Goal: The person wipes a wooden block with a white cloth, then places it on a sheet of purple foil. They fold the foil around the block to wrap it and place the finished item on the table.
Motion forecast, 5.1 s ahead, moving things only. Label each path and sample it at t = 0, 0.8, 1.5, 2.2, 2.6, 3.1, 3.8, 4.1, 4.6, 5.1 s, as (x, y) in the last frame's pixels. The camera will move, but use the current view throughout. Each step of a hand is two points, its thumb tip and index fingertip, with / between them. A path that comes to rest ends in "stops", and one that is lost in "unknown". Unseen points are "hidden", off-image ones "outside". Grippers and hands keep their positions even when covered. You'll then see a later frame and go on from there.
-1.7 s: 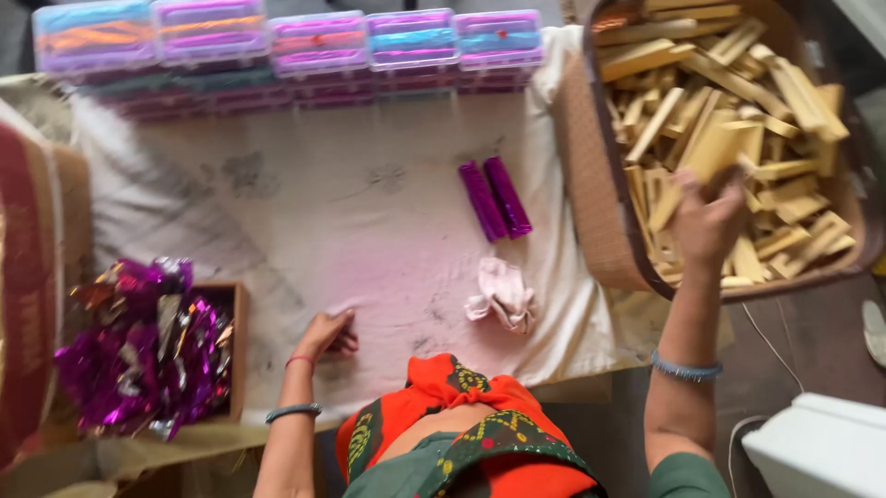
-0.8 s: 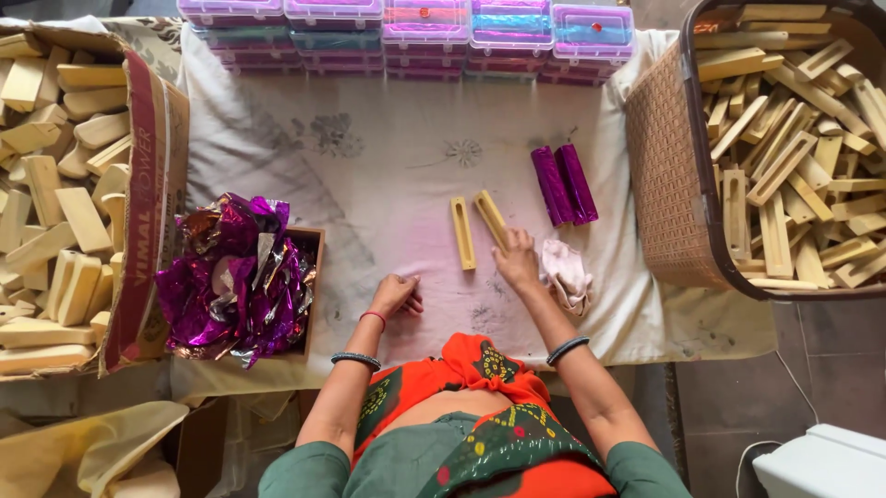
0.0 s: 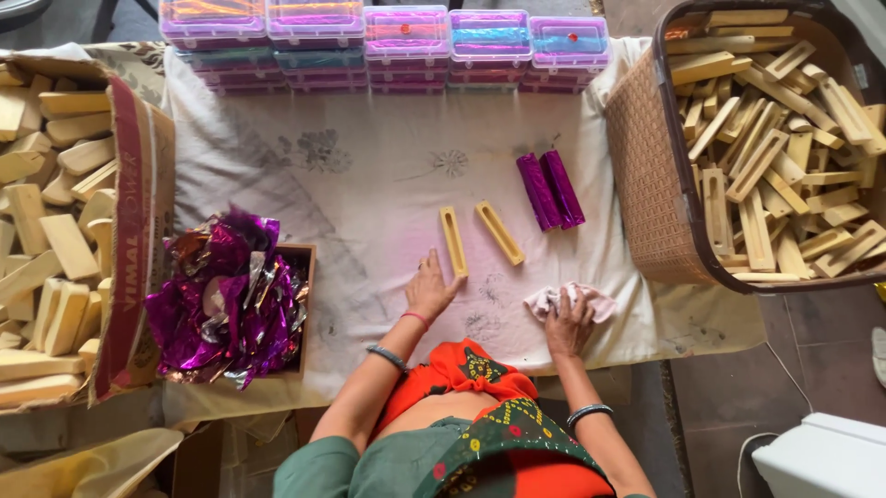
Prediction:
slotted wooden block: (453, 242) (446, 244) (450, 250) (425, 272) (414, 246) (430, 262) (426, 261) (413, 252) (433, 271) (403, 253)
white cloth: (570, 302) (476, 233) (435, 263) (438, 242) (432, 262) (451, 238) (446, 243) (436, 289) (429, 216) (414, 306)
left hand: (464, 276)/(430, 246) (430, 278)/(417, 255) (429, 269)/(418, 252) (416, 227)/(442, 234) (405, 211)/(419, 201) (427, 230)/(446, 245) (422, 232)/(440, 245) (396, 225)/(418, 240) (424, 241)/(438, 252) (385, 228)/(402, 238)
right hand: (550, 307)/(561, 288) (477, 246)/(480, 224) (435, 267)/(435, 249) (432, 251)/(441, 226) (420, 271)/(429, 249) (442, 235)/(453, 219) (435, 241)/(448, 227) (429, 289)/(439, 275) (428, 219)/(439, 196) (419, 321)/(411, 297)

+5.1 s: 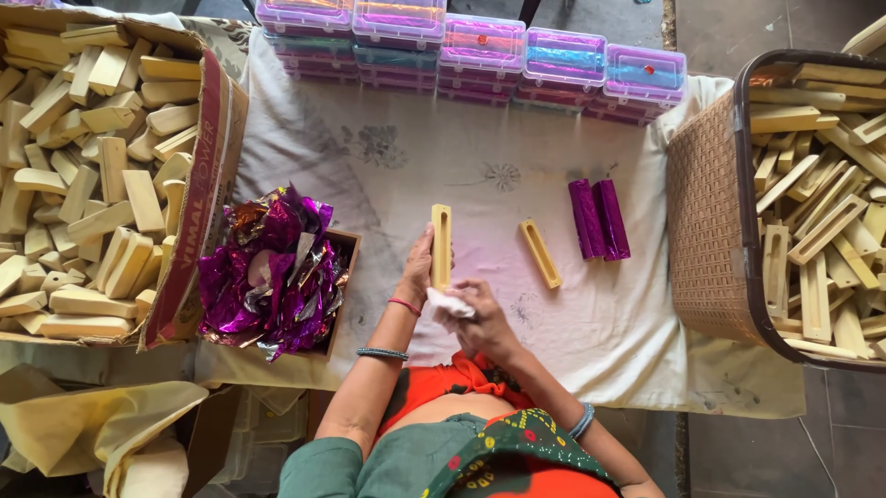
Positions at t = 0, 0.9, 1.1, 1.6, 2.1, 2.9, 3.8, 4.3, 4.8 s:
slotted wooden block: (442, 250) (449, 241) (460, 252) (466, 247) (466, 257) (470, 253) (467, 266) (470, 247) (485, 260)
white cloth: (450, 304) (472, 263) (485, 262) (516, 236) (488, 245) (494, 246) (479, 248) (463, 253) (507, 216)
left hand: (428, 224)/(443, 236) (423, 217)/(463, 229) (444, 226)/(459, 244) (445, 241)/(459, 243) (449, 257)/(460, 260) (454, 263)/(459, 255) (461, 264)/(466, 269) (453, 265)/(460, 270) (472, 254)/(479, 276)
right hand: (449, 320)/(446, 295) (467, 267)/(472, 252) (480, 269)/(485, 253) (509, 243)/(525, 215) (484, 268)/(479, 244) (479, 274)/(474, 251) (471, 262)/(485, 241) (463, 272)/(465, 251) (509, 212)/(515, 208)

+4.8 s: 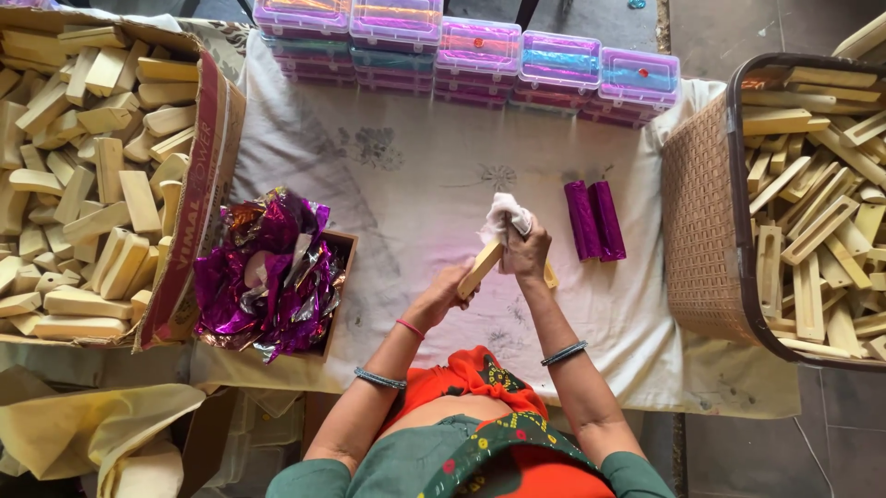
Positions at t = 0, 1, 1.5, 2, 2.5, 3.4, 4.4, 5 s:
slotted wooden block: (482, 264) (467, 238) (487, 262) (473, 244) (481, 268) (473, 279) (466, 280) (458, 268)
white cloth: (504, 220) (453, 264) (508, 229) (468, 263) (501, 227) (479, 243) (485, 246) (472, 246)
left hand: (470, 258)/(476, 280) (439, 247)/(464, 268) (476, 264)/(484, 283) (465, 266)/(463, 287) (466, 254)/(486, 270) (470, 267)/(483, 271) (463, 257)/(479, 271) (449, 251)/(466, 259)
right hand: (506, 216)/(512, 212) (454, 274)/(459, 249) (514, 216)/(505, 215) (466, 266)/(478, 254) (503, 218)/(498, 212) (486, 257)/(490, 233) (487, 242)/(488, 222) (464, 260)/(491, 216)

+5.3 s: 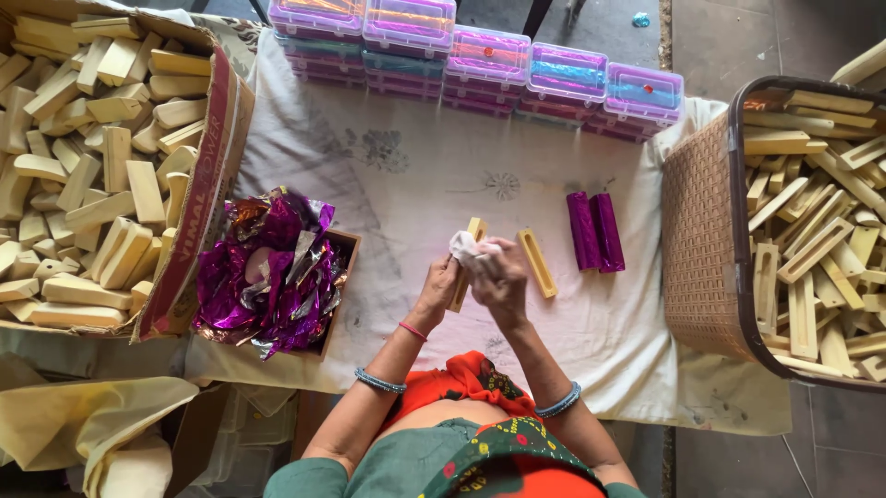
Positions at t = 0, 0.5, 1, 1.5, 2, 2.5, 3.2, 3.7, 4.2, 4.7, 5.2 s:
slotted wooden block: (465, 266) (462, 265) (462, 251) (449, 243) (463, 264) (453, 244) (467, 281) (472, 275) (467, 268) (444, 252) (454, 263)
white cloth: (472, 253) (480, 264) (477, 281) (483, 286) (485, 239) (460, 331) (480, 239) (487, 268) (480, 275) (459, 303) (462, 291)
left hand: (457, 252)/(473, 260) (457, 252)/(474, 260) (458, 250)/(472, 241) (436, 229)/(454, 240) (458, 249)/(474, 258) (446, 237)/(456, 230) (464, 263)/(477, 283) (470, 258)/(480, 274) (463, 249)/(476, 244) (435, 240)/(443, 232) (450, 251)/(449, 237)
right hand: (474, 264)/(479, 250) (471, 264)/(476, 242) (481, 275)/(476, 249) (488, 296)/(484, 281) (482, 252)/(485, 230) (461, 300)/(446, 289) (480, 251)/(488, 233) (502, 248)/(492, 252) (474, 270)/(482, 269) (462, 307)/(467, 299) (465, 301)/(468, 281)

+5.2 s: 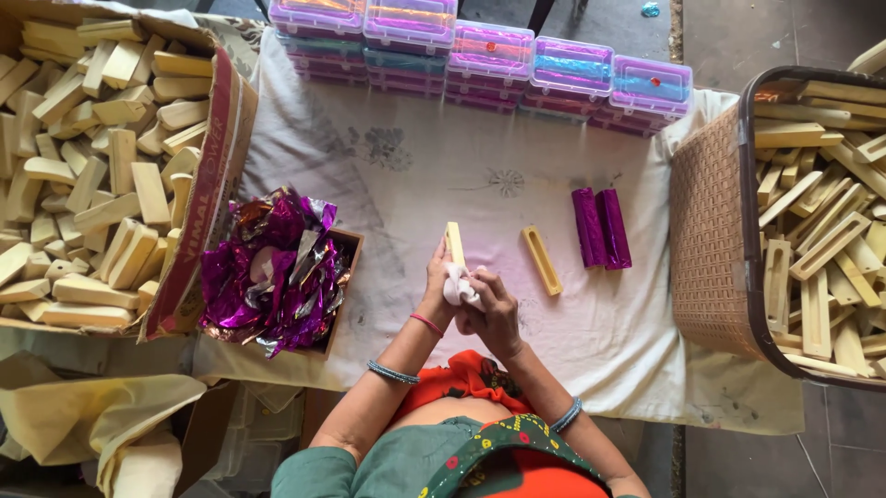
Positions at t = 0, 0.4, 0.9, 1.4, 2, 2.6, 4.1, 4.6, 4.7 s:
slotted wooden block: (455, 259) (469, 249) (481, 274) (473, 271) (472, 265) (470, 242) (476, 272) (480, 268) (476, 258)
white cloth: (461, 286) (472, 275) (503, 237) (496, 232) (490, 234) (464, 263) (500, 259) (490, 279) (481, 288)
left hand: (451, 246)/(450, 232) (458, 239)/(474, 243) (489, 271)/(493, 283) (468, 251)/(484, 267) (462, 253)/(477, 263) (443, 239)/(471, 250) (474, 269)/(486, 272) (475, 267)/(484, 269) (479, 263)/(481, 254)
right hand: (464, 297)/(466, 277) (474, 274)/(482, 260) (515, 233)/(516, 219) (485, 251)/(494, 231) (481, 249)/(494, 229) (456, 286)/(462, 256) (511, 236)/(501, 238) (485, 276)/(486, 265) (476, 285)/(473, 275)

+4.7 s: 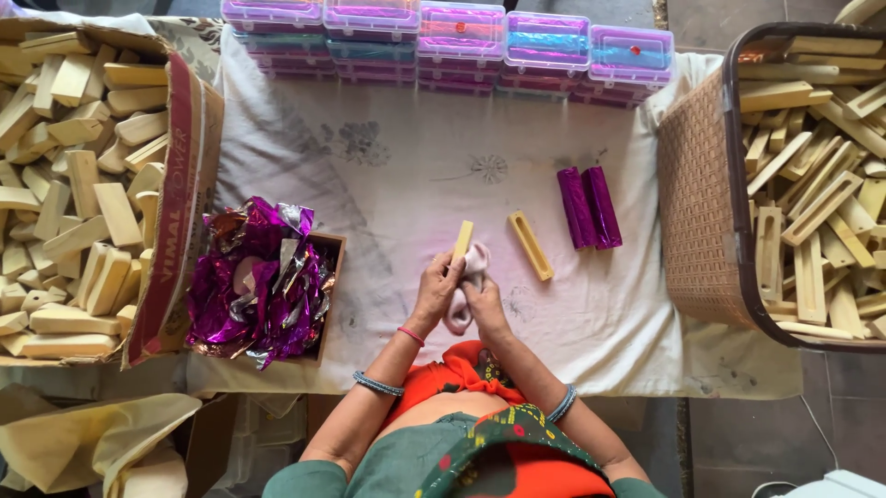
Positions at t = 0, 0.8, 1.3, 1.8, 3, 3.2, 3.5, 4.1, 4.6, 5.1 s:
slotted wooden block: (458, 256) (474, 243) (514, 237) (502, 240) stops
slotted wooden block: (530, 245) (530, 247) (543, 276) (515, 271) (438, 275) (426, 265) (433, 271) (434, 273) (436, 255) (418, 246)
white cloth: (468, 284) (541, 270) (547, 301) (522, 303) (473, 252) (447, 310) (481, 263) (475, 270) (463, 291) (446, 278)
left hand: (463, 259)/(465, 249) (472, 253)/(468, 233) (512, 258)/(508, 229) (482, 259)/(489, 248) (452, 251)/(463, 263) (436, 248)/(450, 249) (442, 249)/(455, 261) (451, 255)/(465, 248) (450, 251)/(459, 239) (414, 234)/(445, 232)
right hand: (463, 281)/(459, 271) (531, 277)/(547, 268) (538, 308)/(557, 303) (515, 299)/(519, 296) (482, 265)/(474, 237) (451, 321)/(442, 290) (488, 247)/(489, 247) (468, 254)/(466, 247) (450, 274)/(448, 264) (442, 292)/(458, 264)

